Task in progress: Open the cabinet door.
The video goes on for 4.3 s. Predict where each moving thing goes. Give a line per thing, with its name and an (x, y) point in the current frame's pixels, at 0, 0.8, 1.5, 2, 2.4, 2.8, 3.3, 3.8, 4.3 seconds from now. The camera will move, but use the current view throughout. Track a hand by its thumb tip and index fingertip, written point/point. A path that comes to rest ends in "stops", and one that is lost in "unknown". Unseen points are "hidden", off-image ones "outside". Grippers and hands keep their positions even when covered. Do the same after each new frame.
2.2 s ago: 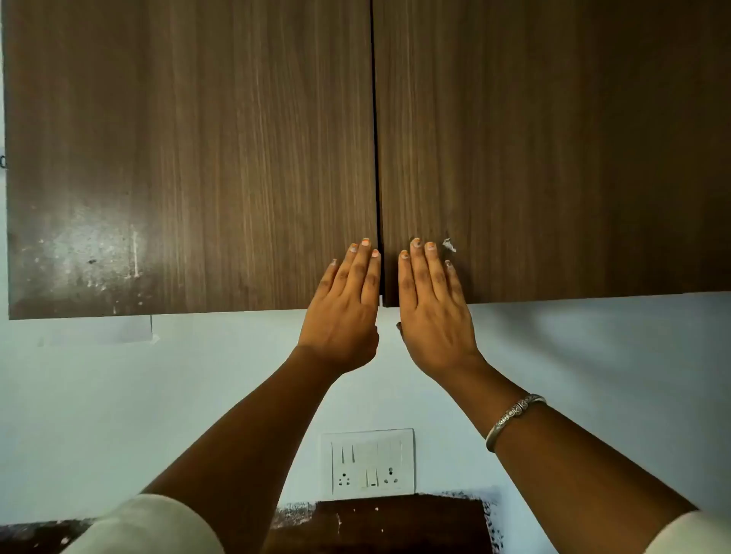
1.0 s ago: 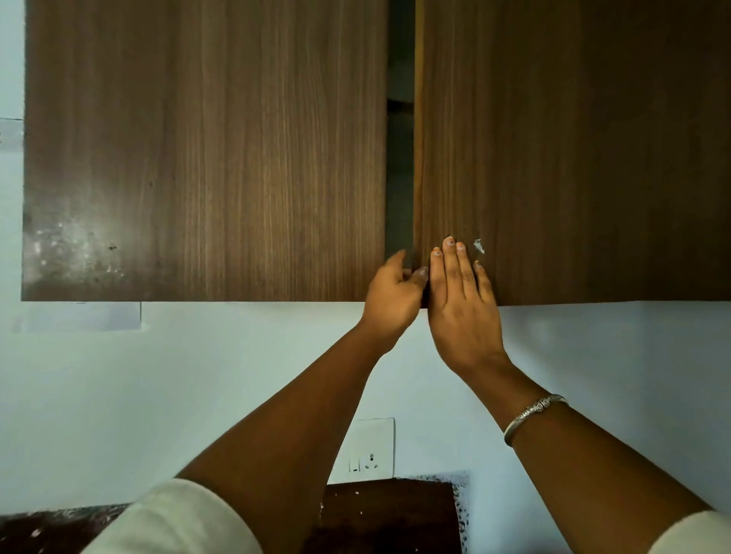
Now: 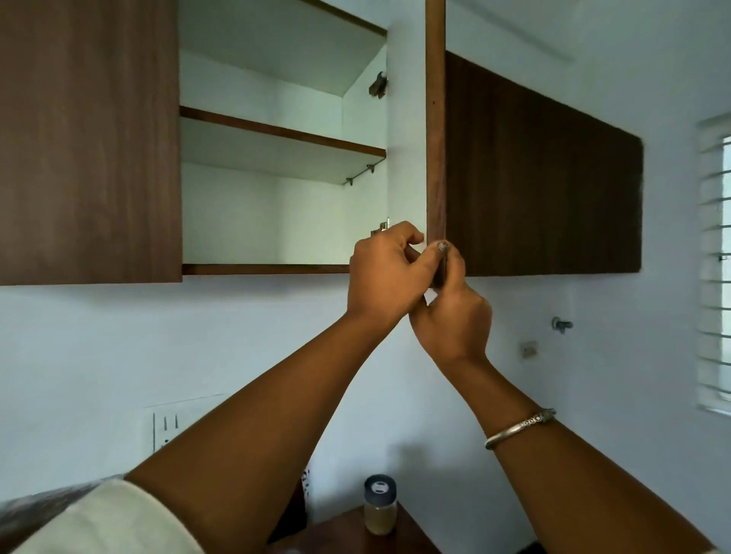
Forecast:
wooden cabinet door with white inner face: (418, 137) (504, 156) (458, 177) (458, 177) (458, 177) (458, 177) (458, 177) hidden hidden
wooden cabinet door with white inner face: (89, 143) (89, 143) (89, 143) (89, 143) (89, 143) outside outside outside hidden
left hand: (438, 233)/(422, 231) (589, 277)/(563, 255) (443, 309)/(427, 266) (243, 307)/(244, 255) (179, 290)/(196, 251) (183, 271)/(187, 249) (134, 283)/(146, 269) outside unknown
right hand: (404, 288)/(439, 246) (563, 291)/(579, 283) (422, 315)/(456, 269) (251, 310)/(278, 272) (171, 289)/(185, 264) (169, 286)/(166, 272) (136, 275)/(130, 276) outside unknown

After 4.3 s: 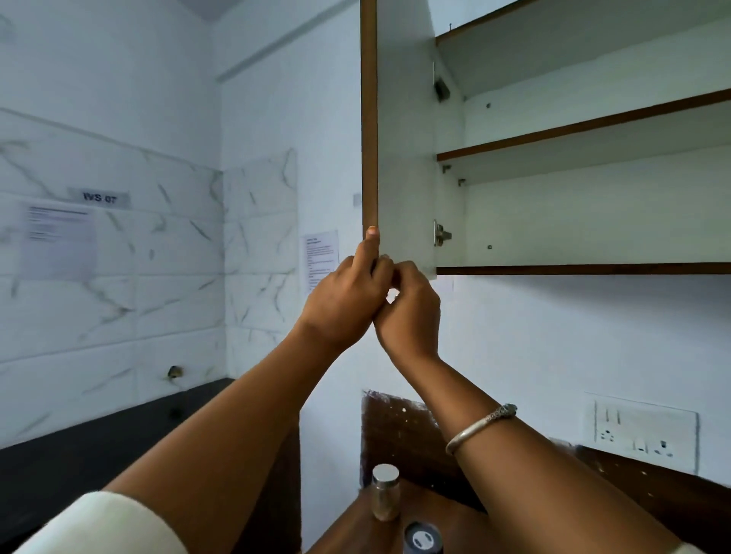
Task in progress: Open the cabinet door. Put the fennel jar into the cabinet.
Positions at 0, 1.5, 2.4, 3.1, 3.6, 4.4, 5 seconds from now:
wooden cabinet door with white inner face: (400, 137) (349, 182) stops
left hand: (368, 295)/(375, 278) (387, 383)/(396, 340) outside/(315, 548) outside outside (468, 549)/(444, 531) outside/(486, 538)
right hand: (379, 288)/(381, 275) (396, 365)/(409, 332) outside outside outside outside/(463, 546) outside/(501, 530)

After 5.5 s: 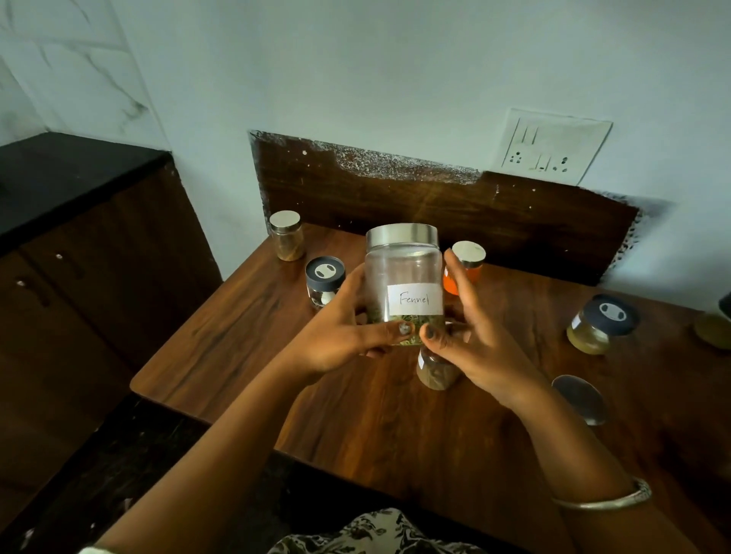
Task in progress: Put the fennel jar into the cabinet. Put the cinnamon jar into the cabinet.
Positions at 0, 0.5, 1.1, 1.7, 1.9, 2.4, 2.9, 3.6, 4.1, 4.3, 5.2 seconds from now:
glass fennel jar with steel lid: (404, 286) (414, 281) (379, 278) (315, 142) (327, 39) outside outside outside outside outside hidden
left hand: (408, 333)/(387, 262) (412, 338)/(392, 253) (384, 346)/(355, 230) (323, 228)/(284, 120) (339, 144)/(308, 40) outside outside outside outside outside (455, 360)/(477, 293)
right hand: (415, 329)/(449, 244) (425, 340)/(464, 244) (386, 346)/(438, 235) (323, 229)/(393, 123) (340, 147)/(391, 44) outside outside outside outside outside (463, 333)/(487, 306)

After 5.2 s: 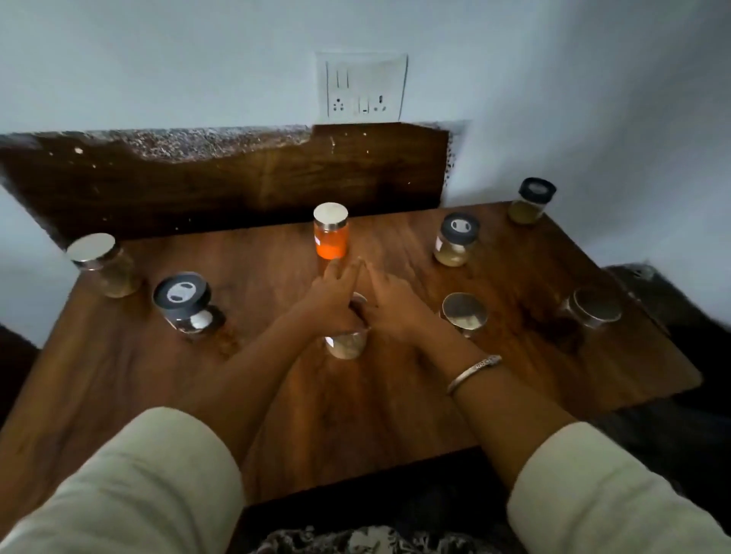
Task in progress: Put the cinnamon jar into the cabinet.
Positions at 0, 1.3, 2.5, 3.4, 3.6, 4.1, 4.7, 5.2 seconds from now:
glass cinnamon jar with steel lid: (346, 335) (386, 282) (381, 249) (392, 246) (385, 243) (332, 174) outside outside
left hand: (361, 328)/(357, 256) (404, 283)/(329, 215) (368, 214)/(346, 201) (418, 307)/(326, 188) (405, 306)/(320, 178) (359, 249)/(265, 128) outside outside
right hand: (359, 300)/(369, 264) (382, 256)/(399, 231) (418, 241)/(414, 188) (416, 298)/(418, 199) (408, 297)/(405, 188) (353, 250)/(380, 128) outside outside

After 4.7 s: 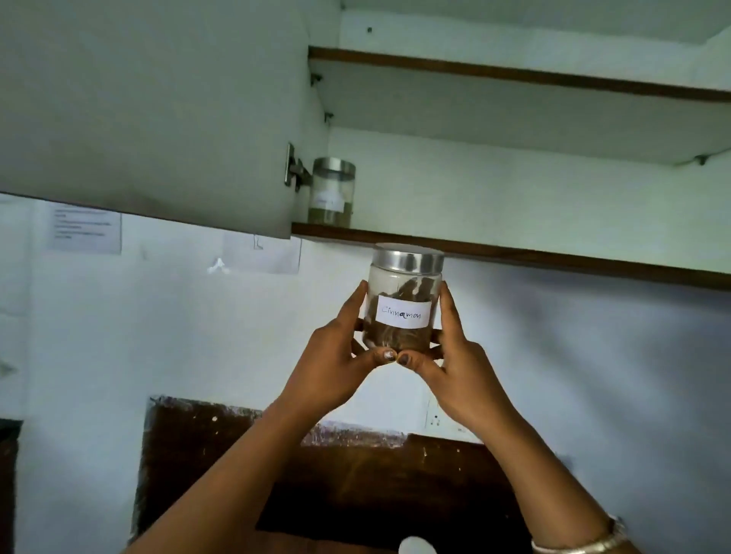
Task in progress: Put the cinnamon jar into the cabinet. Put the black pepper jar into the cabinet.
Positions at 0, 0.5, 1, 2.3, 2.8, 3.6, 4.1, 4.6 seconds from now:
glass cinnamon jar with steel lid: (402, 300) (388, 192) (382, 200) (375, 200) stops
left hand: (397, 346)/(369, 274) (375, 217)/(367, 183) (367, 223)/(360, 215) (508, 550)/(505, 472) outside outside outside outside
right hand: (392, 351)/(438, 276) (376, 223)/(403, 188) (374, 218)/(401, 207) (490, 521)/(503, 466) outside outside outside outside

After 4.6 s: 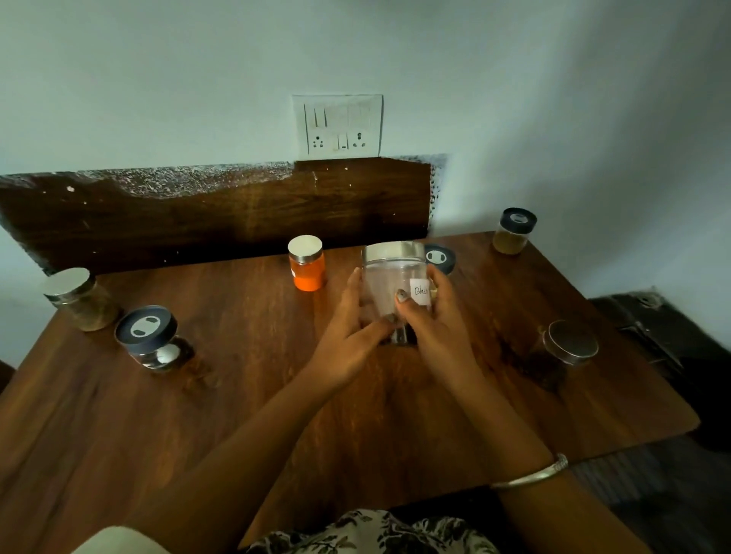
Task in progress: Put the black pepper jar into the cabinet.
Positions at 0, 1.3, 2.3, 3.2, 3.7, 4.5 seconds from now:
glass black pepper jar with steel lid: (396, 292) (320, 271) outside outside outside outside
left hand: (401, 317)/(368, 264) (343, 324)/(323, 253) outside outside outside (348, 105)/(360, 53)
right hand: (397, 292)/(414, 256) (338, 315)/(367, 236) outside outside outside (336, 125)/(353, 59)

